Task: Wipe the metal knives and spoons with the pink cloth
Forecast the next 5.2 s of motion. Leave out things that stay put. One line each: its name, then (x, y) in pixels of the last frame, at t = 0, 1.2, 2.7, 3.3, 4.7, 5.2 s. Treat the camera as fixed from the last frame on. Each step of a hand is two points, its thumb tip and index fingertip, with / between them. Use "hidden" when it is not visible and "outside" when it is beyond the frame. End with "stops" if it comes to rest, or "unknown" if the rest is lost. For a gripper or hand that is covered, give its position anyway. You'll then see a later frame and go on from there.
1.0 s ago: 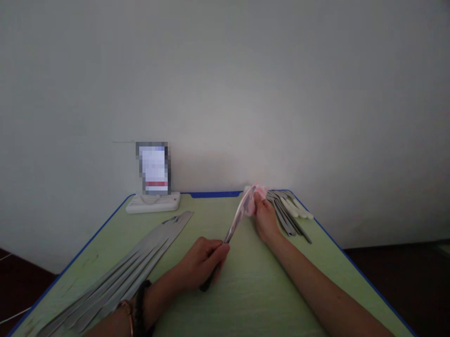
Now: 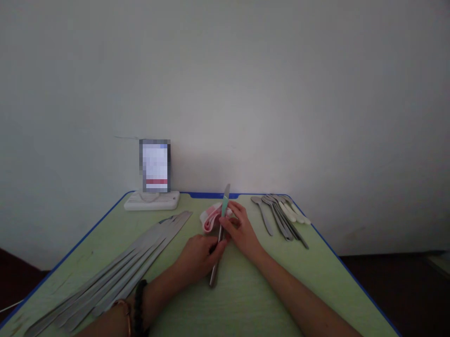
pink and white cloth: (212, 216) (212, 216) (209, 224) (205, 223) (225, 219) (232, 219)
metal table knife: (221, 232) (249, 220) (260, 226) stops
metal table knife: (151, 258) (151, 258) (151, 258) (151, 258) (170, 266) (200, 254)
left hand: (226, 241)/(215, 258) (217, 244)/(228, 235) (200, 224)/(204, 219) (169, 260)/(170, 231) (182, 284)/(187, 252) (172, 265)/(182, 262)
right hand: (222, 217)/(223, 203) (254, 217)/(254, 217) (219, 229)/(212, 216) (218, 233)/(214, 210) (225, 227)/(224, 221) (236, 214)/(238, 218)

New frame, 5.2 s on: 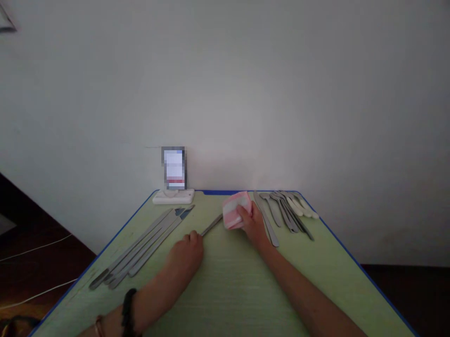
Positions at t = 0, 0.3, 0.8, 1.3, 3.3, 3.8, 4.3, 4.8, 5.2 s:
pink and white cloth: (237, 210) (236, 207) (233, 203) (233, 202) hidden (246, 206) (222, 221) (233, 212) (222, 216)
metal table knife: (206, 231) (215, 222) (218, 210) (223, 214) (226, 224) (232, 227) (222, 219) (230, 222) (229, 207)
left hand: (188, 245)/(196, 245) (209, 231)/(211, 232) (210, 221)/(216, 219) (214, 225)/(218, 228) (220, 238)/(216, 253) (223, 250)/(216, 262) (218, 233)/(218, 249) (222, 241)/(220, 258) (219, 231)/(219, 245)

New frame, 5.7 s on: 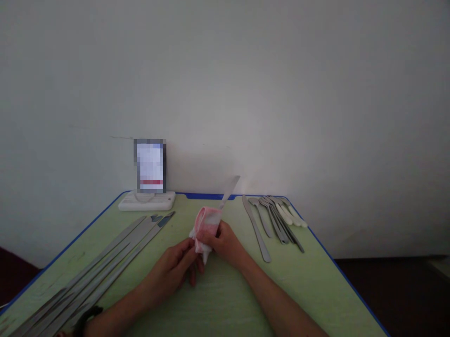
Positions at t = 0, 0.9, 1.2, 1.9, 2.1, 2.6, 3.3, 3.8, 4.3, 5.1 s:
pink and white cloth: (206, 229) (207, 232) (209, 227) (214, 221) (210, 225) (222, 213) (221, 214) (222, 216) (220, 216) (227, 212)
metal table knife: (215, 218) (215, 218) (213, 225) (209, 235) (207, 238) (213, 235) (212, 235) (214, 240) (212, 236) (220, 233)
left hand: (202, 247)/(200, 260) (205, 255)/(196, 281) (204, 254)/(201, 275) (205, 257)/(189, 283) (204, 251)/(194, 282) (206, 255)/(196, 274) (200, 267)/(206, 246) (203, 280)/(207, 259) (203, 266)/(208, 250) (208, 280)/(207, 288)
right hand: (196, 236)/(202, 236) (202, 226)/(208, 239) (204, 222)/(209, 236) (212, 215)/(211, 230) (207, 221)/(208, 236) (223, 207)/(219, 216) (222, 209)/(219, 214) (222, 212)/(220, 212) (222, 212)/(219, 213) (228, 205)/(225, 213)

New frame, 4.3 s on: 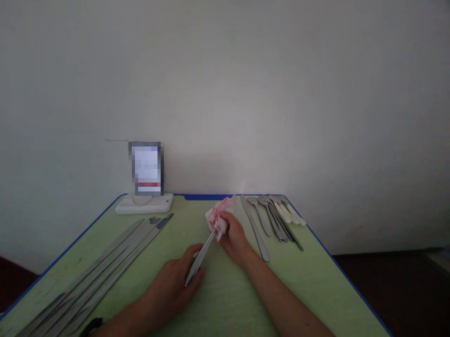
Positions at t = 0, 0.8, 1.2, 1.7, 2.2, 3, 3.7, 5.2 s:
pink and white cloth: (219, 216) (226, 212) (205, 233) (208, 229) (209, 226) (205, 228) (206, 229) (210, 228)
metal table knife: (212, 236) (219, 233) (216, 217) (216, 218) (215, 216) (210, 217) (211, 215) (216, 221)
left hand: (203, 267)/(208, 250) (208, 281)/(207, 289) (201, 257)/(197, 276) (199, 249)/(196, 266) (203, 253)/(194, 272) (204, 254)/(202, 267) (202, 252)/(200, 271) (203, 254)/(194, 272)
right hand: (221, 212)/(217, 213) (226, 204)/(224, 213) (200, 234)/(200, 240) (203, 226)/(202, 238) (208, 227)/(205, 233) (194, 246)/(198, 245) (197, 247)/(196, 247) (209, 221)/(210, 231)

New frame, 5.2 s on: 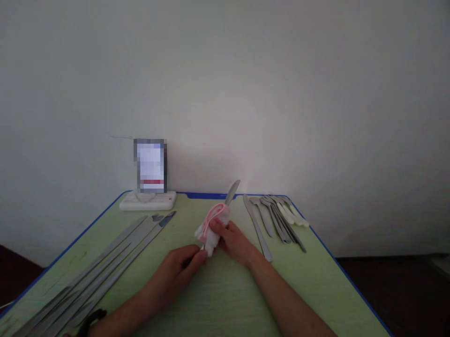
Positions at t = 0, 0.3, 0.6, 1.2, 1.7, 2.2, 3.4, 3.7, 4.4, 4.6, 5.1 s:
pink and white cloth: (212, 227) (220, 217) (212, 226) (215, 223) (236, 211) (213, 228) (233, 210) (231, 211) (231, 213) (230, 214) (224, 219)
metal table knife: (219, 220) (218, 229) (210, 231) (213, 231) (224, 231) (211, 232) (222, 230) (220, 234) (222, 236) (222, 235) (218, 237)
left hand: (206, 252)/(196, 270) (207, 259)/(199, 276) (207, 255)/(205, 266) (203, 253)/(208, 256) (204, 269)/(215, 253) (203, 260)/(208, 252) (197, 263)/(214, 237) (199, 267)/(215, 238) (207, 298)/(225, 259) (204, 297)/(225, 259) (199, 287)/(225, 254)
right hand: (212, 219)/(213, 229) (220, 209)/(219, 221) (210, 219)/(211, 233) (214, 214)/(214, 230) (243, 198)/(234, 208) (211, 217)/(211, 236) (240, 200)/(233, 205) (235, 200)/(229, 205) (232, 201)/(224, 208) (233, 202)/(225, 208) (230, 204)/(222, 213)

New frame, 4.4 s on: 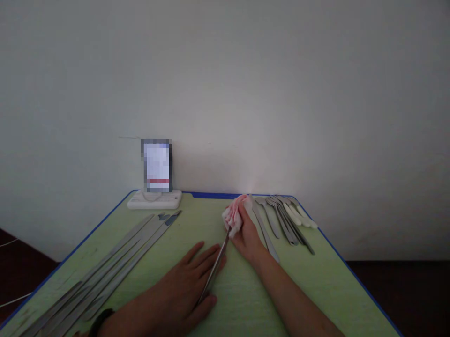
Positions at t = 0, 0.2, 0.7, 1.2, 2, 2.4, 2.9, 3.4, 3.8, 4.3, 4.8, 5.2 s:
pink and white cloth: (236, 213) (236, 214) (229, 220) (246, 211) (235, 214) (246, 211) (229, 220) (246, 214) (243, 213) (228, 223) (243, 215) (229, 221)
metal table knife: (228, 236) (228, 235) (224, 237) (234, 233) (227, 232) (231, 231) (220, 235) (232, 231) (229, 231) (219, 237) (232, 237) (223, 231)
left hand: (213, 298)/(231, 260) (210, 297)/(231, 260) (205, 287)/(231, 255) (204, 283)/(228, 251) (201, 276)/(223, 250) (204, 267)/(220, 247) (207, 271)/(220, 247) (191, 272)/(217, 246) (203, 266)/(219, 245) (208, 268)/(220, 244) (214, 298)/(228, 259) (214, 267)/(218, 271)
right hand: (238, 201)/(230, 208) (238, 202)/(230, 208) (235, 204)/(227, 213) (251, 199)/(245, 205) (237, 203)/(231, 211) (251, 199)/(247, 206) (226, 211)/(225, 217) (247, 201)/(246, 207) (241, 201)/(241, 207) (228, 208)/(224, 223) (244, 198)/(240, 208) (227, 209)/(222, 224)

